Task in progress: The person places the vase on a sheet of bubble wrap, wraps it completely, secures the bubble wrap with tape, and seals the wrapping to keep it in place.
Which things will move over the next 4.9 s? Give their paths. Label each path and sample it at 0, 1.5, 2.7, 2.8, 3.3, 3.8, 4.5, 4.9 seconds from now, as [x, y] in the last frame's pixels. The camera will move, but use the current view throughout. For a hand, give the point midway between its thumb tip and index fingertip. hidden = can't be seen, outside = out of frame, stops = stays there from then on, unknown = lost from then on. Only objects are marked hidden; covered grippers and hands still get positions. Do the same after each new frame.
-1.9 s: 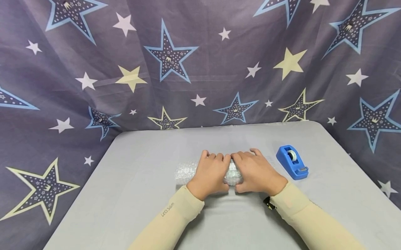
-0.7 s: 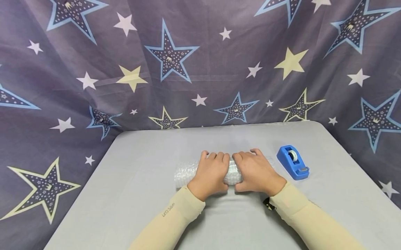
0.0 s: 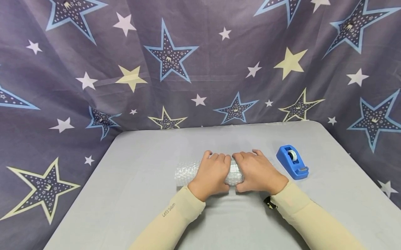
left hand: [221, 173] [219, 174] [217, 178] [217, 179] [216, 177] [219, 176] [219, 178] [219, 181]

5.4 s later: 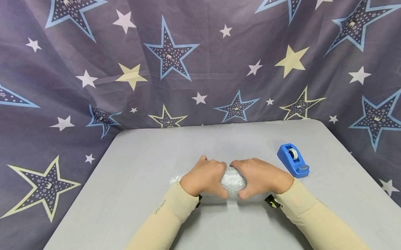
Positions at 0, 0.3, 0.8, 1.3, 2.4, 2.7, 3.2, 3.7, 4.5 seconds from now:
vase rolled in clear bubble wrap: [224, 181] [225, 178] [225, 172] [225, 169] [224, 167] [225, 167] [224, 167] [225, 164] [226, 162]
left hand: [218, 184] [218, 177] [215, 171] [215, 167] [214, 166] [215, 166] [216, 163] [219, 157] [221, 162]
right hand: [230, 182] [231, 174] [229, 169] [229, 165] [230, 161] [230, 161] [230, 160] [230, 155] [254, 149]

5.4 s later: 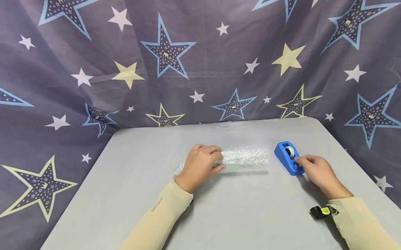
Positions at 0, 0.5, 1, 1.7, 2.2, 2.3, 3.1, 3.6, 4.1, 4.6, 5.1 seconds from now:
strip of clear tape: hidden hidden hidden hidden hidden hidden [300, 166] [300, 169] [294, 156] [241, 154] [228, 160]
right hand: [291, 160] [291, 159] [292, 159] [294, 160] [294, 161] [295, 161] [296, 170] [297, 172] [291, 156] [240, 154] [225, 158]

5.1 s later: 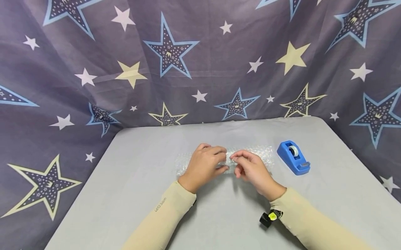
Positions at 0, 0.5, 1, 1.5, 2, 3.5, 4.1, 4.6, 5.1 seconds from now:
vase rolled in clear bubble wrap: [225, 160] [226, 161] [226, 163] [226, 163] [226, 161] [225, 158] [225, 160] [227, 169] [231, 167]
left hand: [220, 165] [221, 165] [222, 166] [223, 166] [221, 165] [219, 157] [205, 158] [214, 172] [222, 179]
right hand: [228, 158] [229, 159] [229, 163] [229, 164] [230, 167] [228, 177] [230, 170] [234, 155] [229, 152]

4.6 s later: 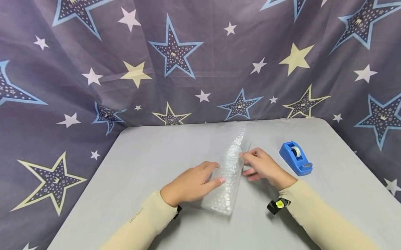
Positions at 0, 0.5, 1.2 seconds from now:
left hand: [217, 171] [225, 178] [221, 175]
right hand: [237, 155] [232, 152] [227, 152]

